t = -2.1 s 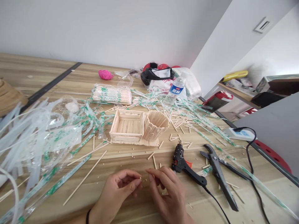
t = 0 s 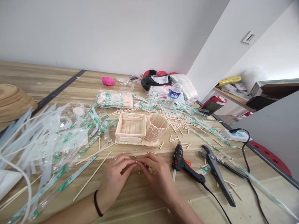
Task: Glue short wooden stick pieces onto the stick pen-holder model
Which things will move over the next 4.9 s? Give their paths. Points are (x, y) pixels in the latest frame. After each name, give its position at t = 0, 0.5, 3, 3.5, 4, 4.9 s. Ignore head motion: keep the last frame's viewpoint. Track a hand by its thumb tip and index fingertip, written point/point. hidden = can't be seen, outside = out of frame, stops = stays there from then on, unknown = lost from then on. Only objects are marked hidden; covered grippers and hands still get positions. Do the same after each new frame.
black hot glue gun: (182, 164) (182, 164) hidden hidden (189, 170) (185, 168)
tiny wooden stick piece: (136, 162) (137, 162) (141, 169) (140, 167) (140, 167) (141, 170)
left hand: (134, 164)/(137, 163) (134, 164)/(137, 165) (142, 168)/(140, 173) (141, 167)/(140, 172) (141, 168)/(140, 172) (142, 169)/(141, 173)

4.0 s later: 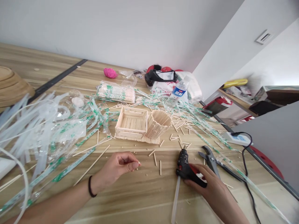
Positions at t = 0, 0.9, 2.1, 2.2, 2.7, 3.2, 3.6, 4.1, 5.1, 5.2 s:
right hand: (189, 177)/(188, 165) (142, 146)/(141, 151) (143, 166)/(139, 161) (142, 166)/(139, 161) (142, 166)/(138, 160) (143, 165)/(139, 161) (143, 166)/(140, 167) (143, 165)/(140, 166) (188, 176)/(187, 162) (190, 176)/(188, 163)

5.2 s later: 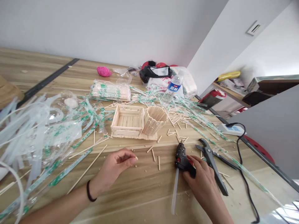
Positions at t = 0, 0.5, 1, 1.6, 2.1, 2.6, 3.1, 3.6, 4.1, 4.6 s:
black hot glue gun: (184, 162) (186, 169) (173, 175) (172, 174) (173, 175) (174, 175) (190, 162) (189, 160) stops
left hand: (137, 159)/(136, 160) (138, 161)/(136, 163) (138, 163)/(136, 165) (138, 164)/(137, 166) (138, 164)/(137, 165) (139, 163)/(137, 166) (138, 163)/(136, 165) (138, 161)/(136, 163) (137, 160)/(136, 162) (138, 162)/(138, 165)
right hand: (188, 169)/(186, 157) (180, 174)/(172, 179) (169, 180)/(164, 194) (168, 180)/(165, 193) (168, 180)/(167, 196) (170, 180)/(167, 193) (189, 167)/(190, 162) (157, 170)/(153, 172) (138, 169)/(134, 171) (141, 163)/(141, 165)

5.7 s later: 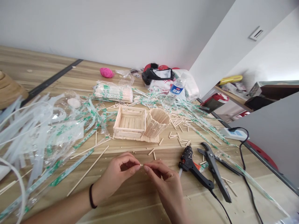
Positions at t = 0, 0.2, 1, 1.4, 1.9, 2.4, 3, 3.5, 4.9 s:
tiny wooden stick piece: (141, 165) (141, 166) (138, 161) (137, 159) (139, 162) stops
tiny wooden stick piece: hidden hidden hidden hidden hidden hidden (159, 144) (149, 152) (139, 162)
left hand: (140, 165)/(140, 168) (140, 165)/(140, 168) (138, 162)/(136, 164) (138, 160)/(136, 160) (139, 164)/(137, 165) stops
right hand: (145, 166)/(143, 165) (144, 167)/(142, 168) (162, 173)/(158, 170) (192, 183)/(186, 177) (162, 141)/(158, 140) (162, 142)/(158, 143) (163, 144)/(160, 144) (152, 152)/(150, 153) (140, 162)/(138, 162)

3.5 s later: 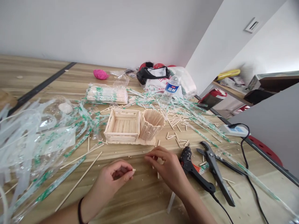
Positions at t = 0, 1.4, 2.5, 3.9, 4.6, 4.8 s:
black hot glue gun: (190, 166) (190, 166) (190, 166) (187, 165) (204, 173) (204, 173)
tiny wooden stick piece: (144, 157) (133, 169) (132, 167) hidden hidden hidden
left hand: (133, 171)/(132, 172) (131, 172)/(132, 173) (131, 170)/(131, 171) (130, 165)/(130, 167) (132, 169)/(131, 169) (133, 170)/(132, 172)
right hand: (148, 156)/(145, 157) (134, 169)/(132, 169) (133, 169)/(130, 166) (175, 165)/(178, 153) (141, 172)/(136, 170) (136, 170)/(131, 170)

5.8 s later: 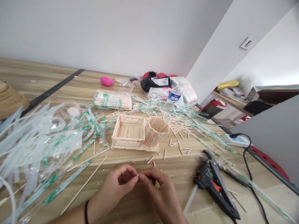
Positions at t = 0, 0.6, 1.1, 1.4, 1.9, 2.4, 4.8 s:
black hot glue gun: (209, 181) (209, 181) (209, 178) (209, 180) (194, 188) (174, 189) (195, 188)
right hand: (141, 173)/(138, 177) (153, 173)/(147, 174) (206, 183)/(207, 171) (211, 190)/(209, 179) (185, 191)/(179, 196) (168, 193)/(163, 200) (184, 190)/(179, 194)

